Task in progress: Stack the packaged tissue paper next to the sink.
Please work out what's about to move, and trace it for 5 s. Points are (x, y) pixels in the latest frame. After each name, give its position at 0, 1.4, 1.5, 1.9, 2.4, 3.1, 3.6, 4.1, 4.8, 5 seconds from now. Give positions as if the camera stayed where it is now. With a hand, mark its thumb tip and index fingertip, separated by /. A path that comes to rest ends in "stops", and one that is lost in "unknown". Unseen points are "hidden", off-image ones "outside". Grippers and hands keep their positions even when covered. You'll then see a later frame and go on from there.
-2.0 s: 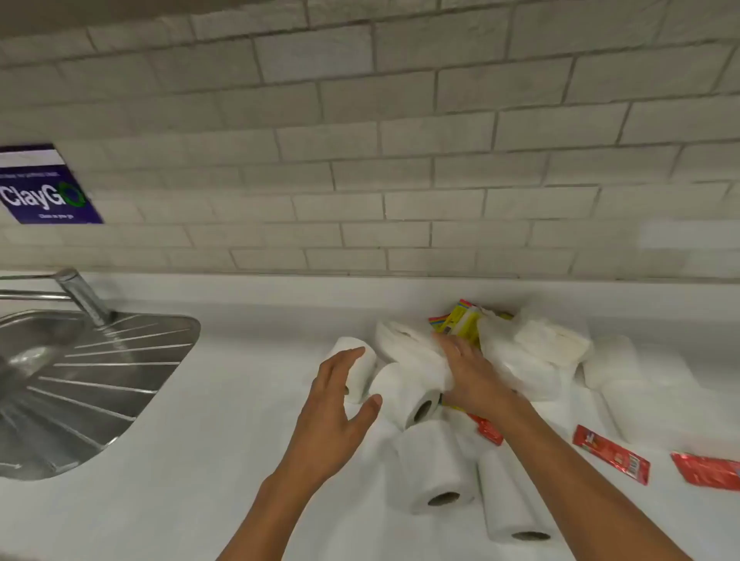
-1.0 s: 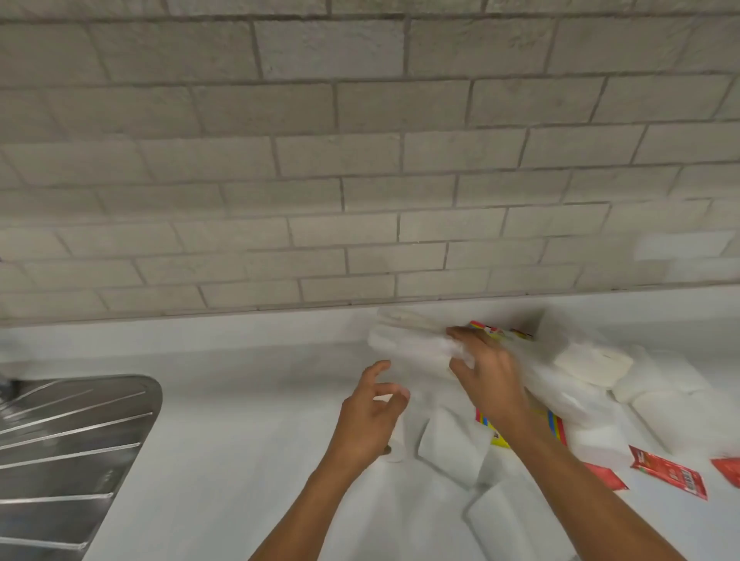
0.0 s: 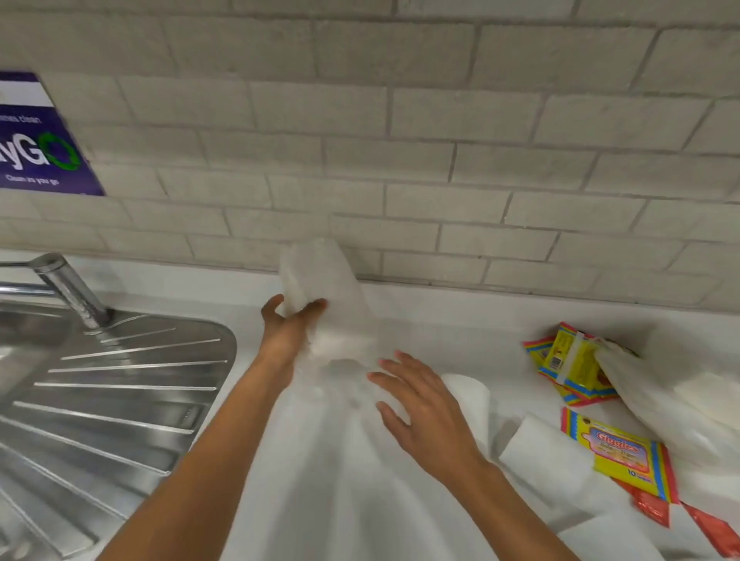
white tissue pack in clear plastic: (326, 298) (275, 341) (278, 363) stops
white tissue pack in clear plastic: (702, 379) (702, 379) (702, 379) (702, 379) (697, 361) (695, 369) (638, 321) (501, 317) (288, 300) (272, 315)
left hand: (322, 302)/(285, 298) (296, 336)/(279, 313) (317, 338)/(306, 311) (411, 350)/(404, 323) (465, 358)/(456, 330) (490, 364)/(481, 336) (589, 352)/(592, 348) (524, 325)/(481, 297) (271, 297)/(262, 287) (258, 307)/(249, 302)
right hand: (381, 402)/(373, 375) (532, 397)/(537, 372) (555, 400)/(561, 375) (641, 422)/(657, 385) (676, 387)/(708, 368) (691, 393)/(709, 360) (663, 379)/(675, 341) (515, 395)/(512, 357) (473, 383)/(485, 349) (504, 389)/(520, 358)

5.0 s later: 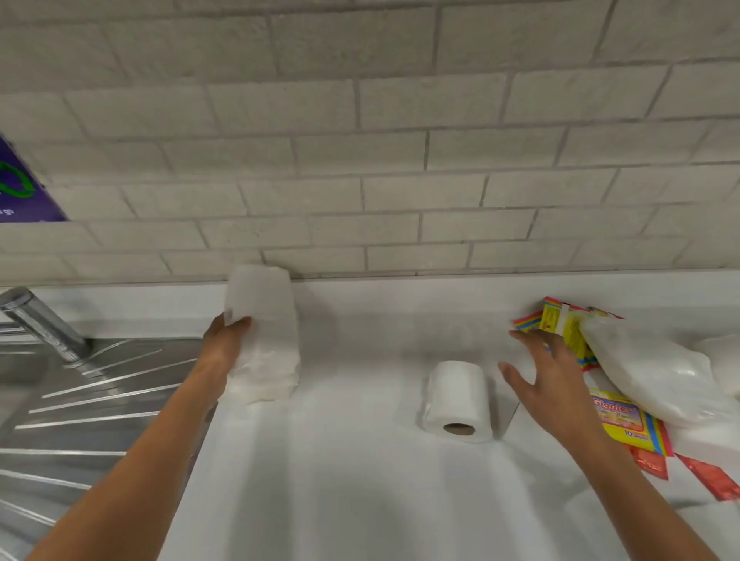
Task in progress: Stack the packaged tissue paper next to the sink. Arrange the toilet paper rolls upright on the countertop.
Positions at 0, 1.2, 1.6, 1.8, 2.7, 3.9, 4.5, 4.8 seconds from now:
white tissue pack in clear plastic: (262, 324) (266, 375) stops
white tissue pack in clear plastic: (657, 372) (641, 362) (641, 369) (635, 373) (538, 329) (257, 315) stops
left hand: (248, 318)/(237, 313) (364, 320)/(352, 289) (457, 337)/(442, 303) (481, 348)/(465, 312) (522, 325)/(479, 286) (231, 311)/(220, 294) (241, 297)/(220, 278) (291, 312)/(277, 282)
right hand: (503, 370)/(515, 337) (626, 382)/(661, 348) (656, 361)/(685, 340) (649, 366)/(673, 341) (551, 323)/(542, 299) (462, 362)/(464, 347) (436, 382)/(479, 354) (433, 378)/(475, 347)

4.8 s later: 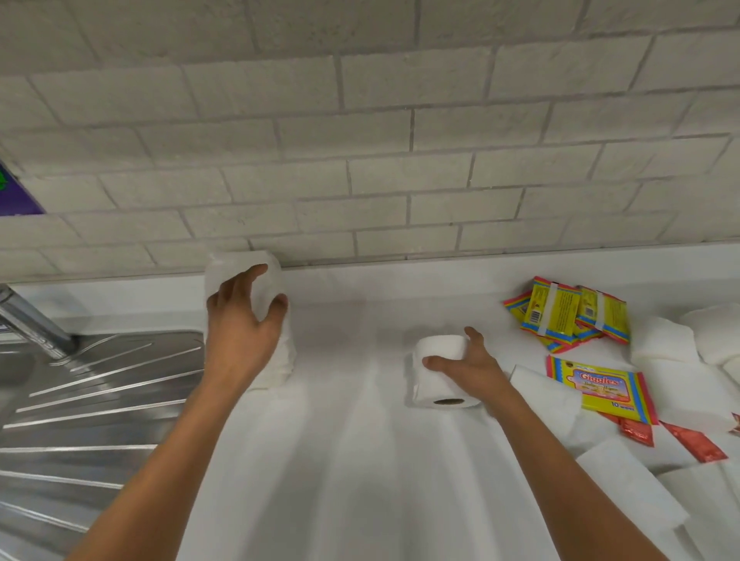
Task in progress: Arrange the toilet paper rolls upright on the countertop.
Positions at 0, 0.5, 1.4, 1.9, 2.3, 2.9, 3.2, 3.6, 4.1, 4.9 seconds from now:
white toilet paper roll: (444, 371) (435, 350) (376, 309) (366, 298) (367, 307) stops
white toilet paper roll: (547, 401) (547, 401) (547, 401) (529, 394) (519, 368) (484, 366) (466, 383) (399, 309) (363, 267) (365, 269)
white toilet paper roll: (631, 486) (631, 486) (631, 486) (631, 486) (631, 486) (631, 486) (631, 486) (631, 486) (631, 486) (604, 472)
left hand: (280, 297)/(264, 267) (433, 393)/(386, 320) (401, 321)/(358, 290) (391, 311)/(352, 284) (385, 330)/(335, 303) (506, 418)/(465, 347) (491, 431)/(456, 359) (422, 334)/(380, 289) (386, 285)/(345, 256) (395, 328)/(346, 294)
right hand: (426, 358)/(466, 327) (421, 369)/(454, 296) (494, 385)/(510, 336) (511, 417)/(523, 352) (501, 391)/(524, 335) (473, 393)/(490, 334) (456, 416)/(471, 351) (515, 402)/(531, 362) (571, 464)/(604, 410) (564, 467)/(603, 395)

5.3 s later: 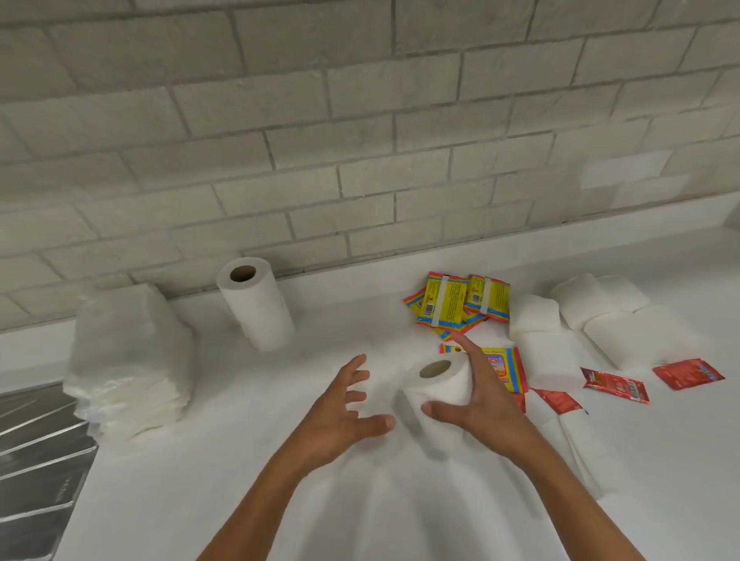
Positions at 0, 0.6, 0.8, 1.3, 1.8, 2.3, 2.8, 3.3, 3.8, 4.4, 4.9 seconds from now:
white toilet paper roll: (441, 393) (451, 373) (447, 367) (345, 305) (325, 297) (325, 300) (325, 302) (329, 312) stops
white toilet paper roll: (578, 453) (578, 453) (578, 453) (578, 453) (578, 453) (578, 453) (578, 453) (578, 453) (566, 454) (530, 395) (461, 350)
left hand: (396, 421)/(368, 356) (464, 412)/(421, 358) (450, 399)/(413, 350) (360, 323)/(320, 301) (342, 313)/(298, 298) (343, 315)/(299, 302) (350, 329)/(297, 313) (383, 351)/(334, 333) (484, 395)/(441, 354) (558, 442)/(502, 366) (485, 391)/(440, 327)
right hand: (421, 411)/(450, 332) (427, 392)/(435, 320) (429, 368)/(431, 318) (478, 356)/(471, 329) (507, 370)/(501, 344) (521, 363)/(513, 344) (525, 378)/(522, 349) (547, 427)/(569, 375) (548, 442)/(567, 385) (527, 406)/(538, 336) (474, 380)/(479, 305)

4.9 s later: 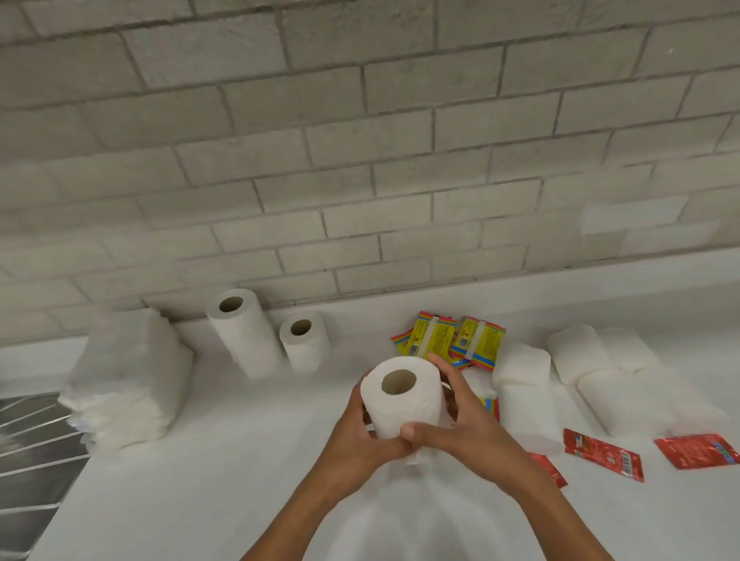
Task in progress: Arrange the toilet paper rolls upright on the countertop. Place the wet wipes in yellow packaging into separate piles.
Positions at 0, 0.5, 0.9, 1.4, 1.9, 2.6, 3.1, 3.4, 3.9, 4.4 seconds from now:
white toilet paper roll: (402, 398) (299, 316) (288, 304) stops
yellow wet wipes packet: (489, 407) (489, 407) (489, 407) (489, 407) (489, 407) (489, 407) (437, 410) (433, 415) (422, 442) (431, 436)
left hand: (420, 445)/(389, 372) (323, 333)/(280, 310) (312, 316)/(268, 299) (317, 318)/(273, 300) (332, 371)/(292, 354) (407, 429)/(378, 397) (388, 436)/(368, 405) (375, 438)/(359, 409) (378, 447)/(364, 416) (376, 451)/(360, 425)
right hand: (401, 432)/(424, 354) (415, 407)/(421, 372) (444, 396)/(448, 374) (466, 399)/(466, 379) (479, 404)/(480, 385) (488, 453)/(492, 426) (439, 416)/(443, 384) (433, 415)/(440, 386) (410, 456)/(425, 404) (411, 427)/(414, 403)

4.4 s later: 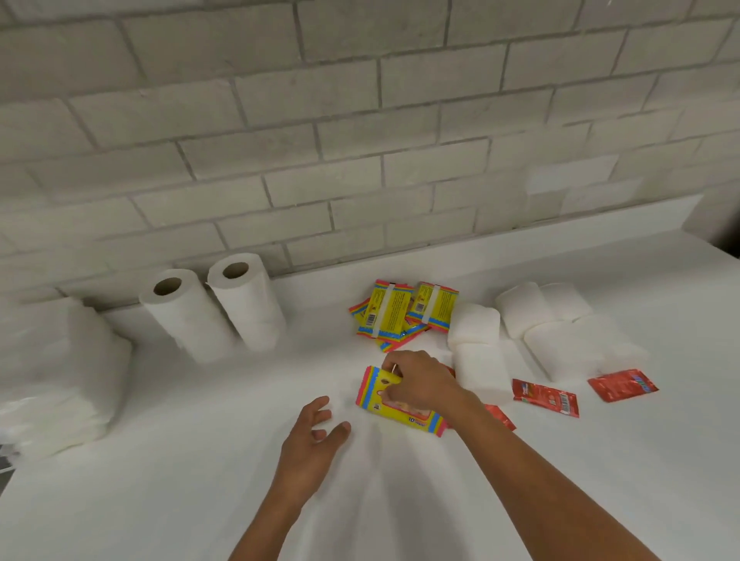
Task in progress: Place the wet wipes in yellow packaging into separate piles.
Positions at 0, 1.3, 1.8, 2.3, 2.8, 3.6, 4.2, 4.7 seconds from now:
yellow wet wipes packet: (401, 400) (589, 322) (616, 295) (627, 261) (579, 268) stops
left hand: (348, 421)/(330, 397) (571, 346)/(542, 327) (601, 302)/(583, 287) (612, 253)/(615, 237) (571, 256)/(568, 249) (582, 265)/(559, 255) (572, 263)/(562, 251) (454, 288)/(434, 276)
right hand: (381, 393)/(383, 370) (630, 343)/(626, 336) (658, 322)/(641, 312) outside/(727, 300) (739, 294)/(726, 293) (711, 291)/(699, 289) (667, 278)/(660, 275) (609, 279)/(603, 272)

